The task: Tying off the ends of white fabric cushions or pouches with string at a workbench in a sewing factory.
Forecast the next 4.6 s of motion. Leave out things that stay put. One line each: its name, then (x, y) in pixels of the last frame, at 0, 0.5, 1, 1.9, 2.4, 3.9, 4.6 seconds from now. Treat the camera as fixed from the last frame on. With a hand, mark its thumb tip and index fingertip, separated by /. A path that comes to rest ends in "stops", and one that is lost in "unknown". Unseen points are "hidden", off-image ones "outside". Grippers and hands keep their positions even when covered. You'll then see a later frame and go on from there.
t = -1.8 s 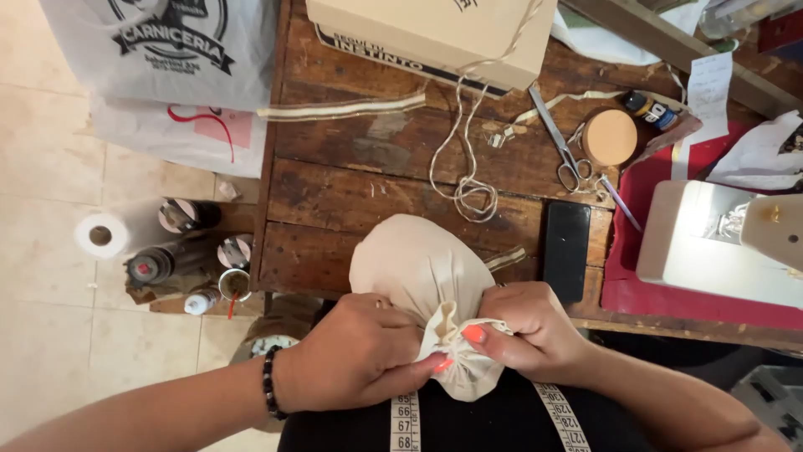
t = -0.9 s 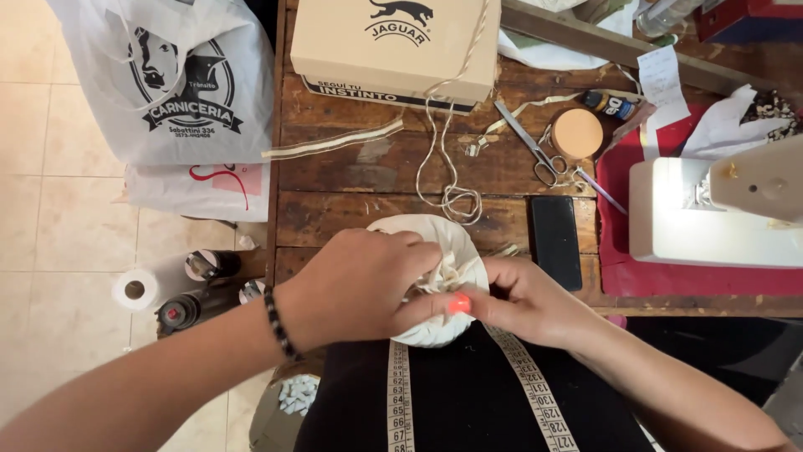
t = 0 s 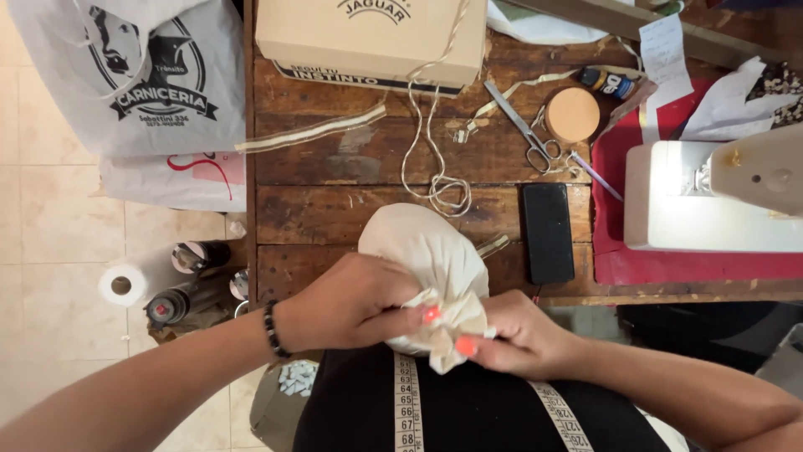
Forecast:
white stuffed fabric pouch: (423, 270) (377, 270) (373, 264) (362, 238) (383, 224) (382, 231) (382, 233)
short piece of string: hidden (461, 244) (461, 228) (456, 214) (465, 238) stops
left hand: (425, 311)/(379, 313) (453, 286)/(439, 211) (203, 217)/(194, 192) (425, 302)/(438, 214) (430, 277)/(452, 203) (440, 270)/(448, 211) (437, 275)/(450, 220)
right hand: (458, 346)/(470, 361) (478, 242)/(493, 263) (508, 234)/(511, 209) (465, 229)/(469, 220) (462, 248)/(467, 230) (469, 237)/(473, 230) (463, 243)/(467, 237)

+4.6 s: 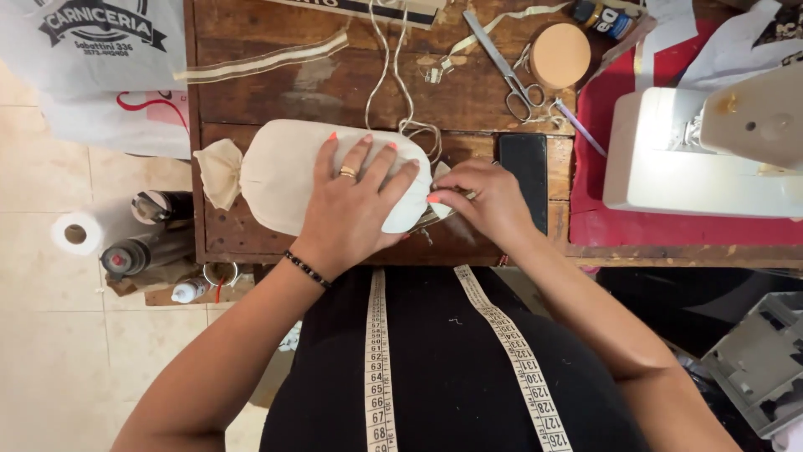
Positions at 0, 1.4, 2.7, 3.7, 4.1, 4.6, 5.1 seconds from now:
right hand: (427, 195)/(431, 189) (435, 199)/(437, 200) (431, 219)/(436, 222) (438, 200)/(437, 193) (439, 198)/(439, 192) (444, 204)/(444, 196) (443, 200)/(445, 190)

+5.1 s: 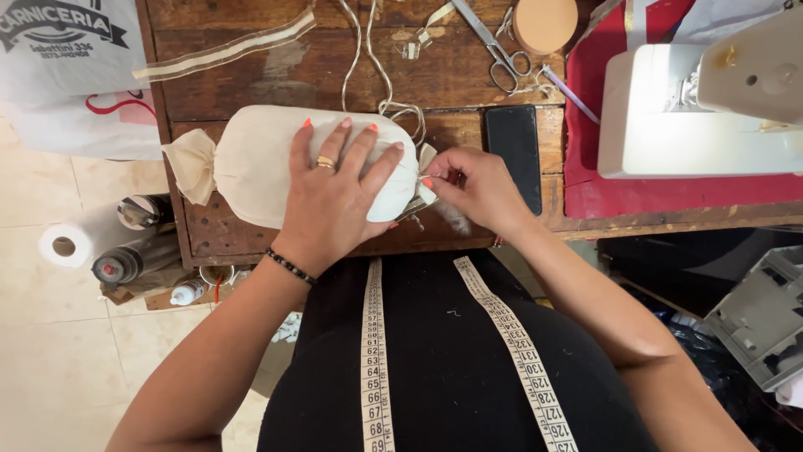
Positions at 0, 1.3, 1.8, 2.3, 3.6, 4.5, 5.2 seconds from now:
white stuffed fabric pouch: (314, 167) (313, 166) (313, 165) (314, 166) (316, 160) (313, 152) (311, 146)
short piece of string: (420, 178) (420, 176) (420, 168) (419, 166) (424, 156) (416, 143) (415, 138)
left hand: (386, 221)/(400, 149) (382, 221)/(398, 145) (382, 219)/(398, 142) (389, 212)/(397, 139) (394, 207)/(395, 123) (399, 194)/(387, 107) (399, 189)/(381, 99)
right hand: (428, 183)/(430, 173) (467, 180)/(469, 176) (426, 167)/(431, 170) (421, 161)/(428, 162) (416, 161)/(425, 166) (416, 149)/(422, 148) (416, 145)/(421, 142)

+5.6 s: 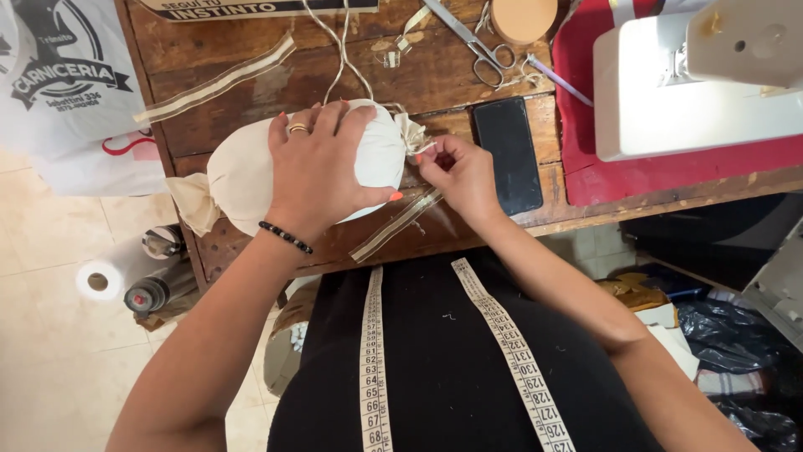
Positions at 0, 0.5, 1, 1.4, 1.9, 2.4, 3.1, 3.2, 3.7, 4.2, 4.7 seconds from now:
white stuffed fabric pouch: (305, 166) (302, 164) (304, 167) (304, 167) (302, 169) (305, 180) (298, 188) (297, 190) (273, 185) (294, 151) (311, 174)
short piece of string: (414, 149) (404, 155) (411, 151) (408, 162) (405, 157) (404, 167) (401, 180) (398, 176) (375, 162) (375, 196) (511, 61)
left hand: (390, 197)/(369, 114) (385, 196)/(365, 111) (386, 202)/(369, 117) (387, 203)/(370, 115) (385, 205)/(367, 117) (378, 240)/(373, 133) (361, 235)/(376, 157) (347, 251)/(379, 167) (325, 213)/(332, 172) (354, 190)/(322, 91) (336, 240)/(288, 132)
right hand: (421, 161)/(423, 158) (410, 163)/(412, 157) (425, 163)/(426, 157) (420, 176)/(422, 173) (444, 189)/(444, 192) (408, 179)/(409, 174) (404, 178)/(403, 178) (402, 172)/(398, 176) (401, 154)/(403, 151) (387, 206)/(387, 193) (544, 66)/(538, 12)

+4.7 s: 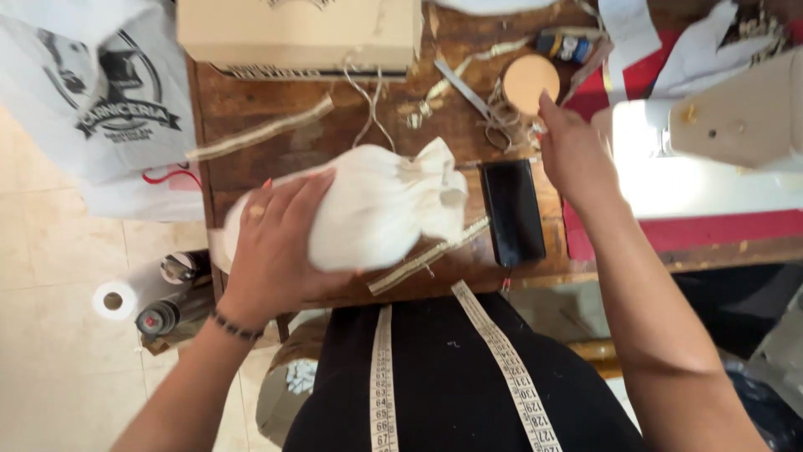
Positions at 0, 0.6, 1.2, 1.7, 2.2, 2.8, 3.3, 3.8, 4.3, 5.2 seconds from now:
white stuffed fabric pouch: (341, 213) (331, 269) (316, 340) (344, 289) (302, 275) (324, 311) (360, 261) (342, 274) (338, 283) (349, 265)
short piece of string: (521, 129) (503, 131) stops
left hand: (357, 274)/(327, 177) (371, 389)/(341, 303) (274, 386)/(285, 383) (310, 383)/(315, 390) (249, 375)/(266, 363) (281, 246)/(320, 252) (266, 236)/(338, 203) (380, 298)/(321, 183) (369, 312)/(345, 218) (343, 372)/(350, 360)
right hand: (549, 135)/(544, 92) (393, 299)/(398, 307) (455, 433)/(396, 411) (405, 291)/(427, 288) (368, 274)/(378, 269) (361, 334)/(357, 328) (383, 270)/(392, 254) (331, 289)/(344, 270) (394, 260)/(341, 283) (398, 213)/(379, 226)

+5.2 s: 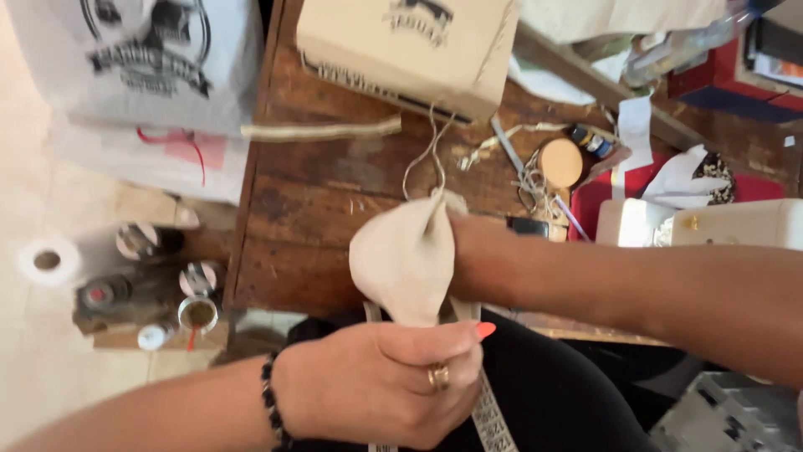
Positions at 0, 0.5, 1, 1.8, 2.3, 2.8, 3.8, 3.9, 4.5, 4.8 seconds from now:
white stuffed fabric pouch: (408, 264) (413, 250) (432, 262) (464, 248) (456, 224) (465, 256) (431, 219) (428, 217) (452, 226) (445, 218)
left hand: (469, 356)/(458, 347) (410, 269)/(404, 282) (411, 291)/(400, 293) (463, 228)/(465, 242) (498, 266)/(498, 215) (475, 340)/(522, 186) (506, 306)/(470, 142) (511, 290)/(477, 138) (504, 240)/(495, 222) (516, 242)/(502, 219)
right hand: (431, 227)/(412, 234) (452, 257)/(457, 266) (504, 309)/(485, 199) (449, 252)/(432, 228) (447, 233)/(441, 212) (466, 251)/(463, 232) (460, 203)/(469, 192) (469, 207)/(468, 192) (507, 220)/(508, 207) (501, 236)/(525, 209)

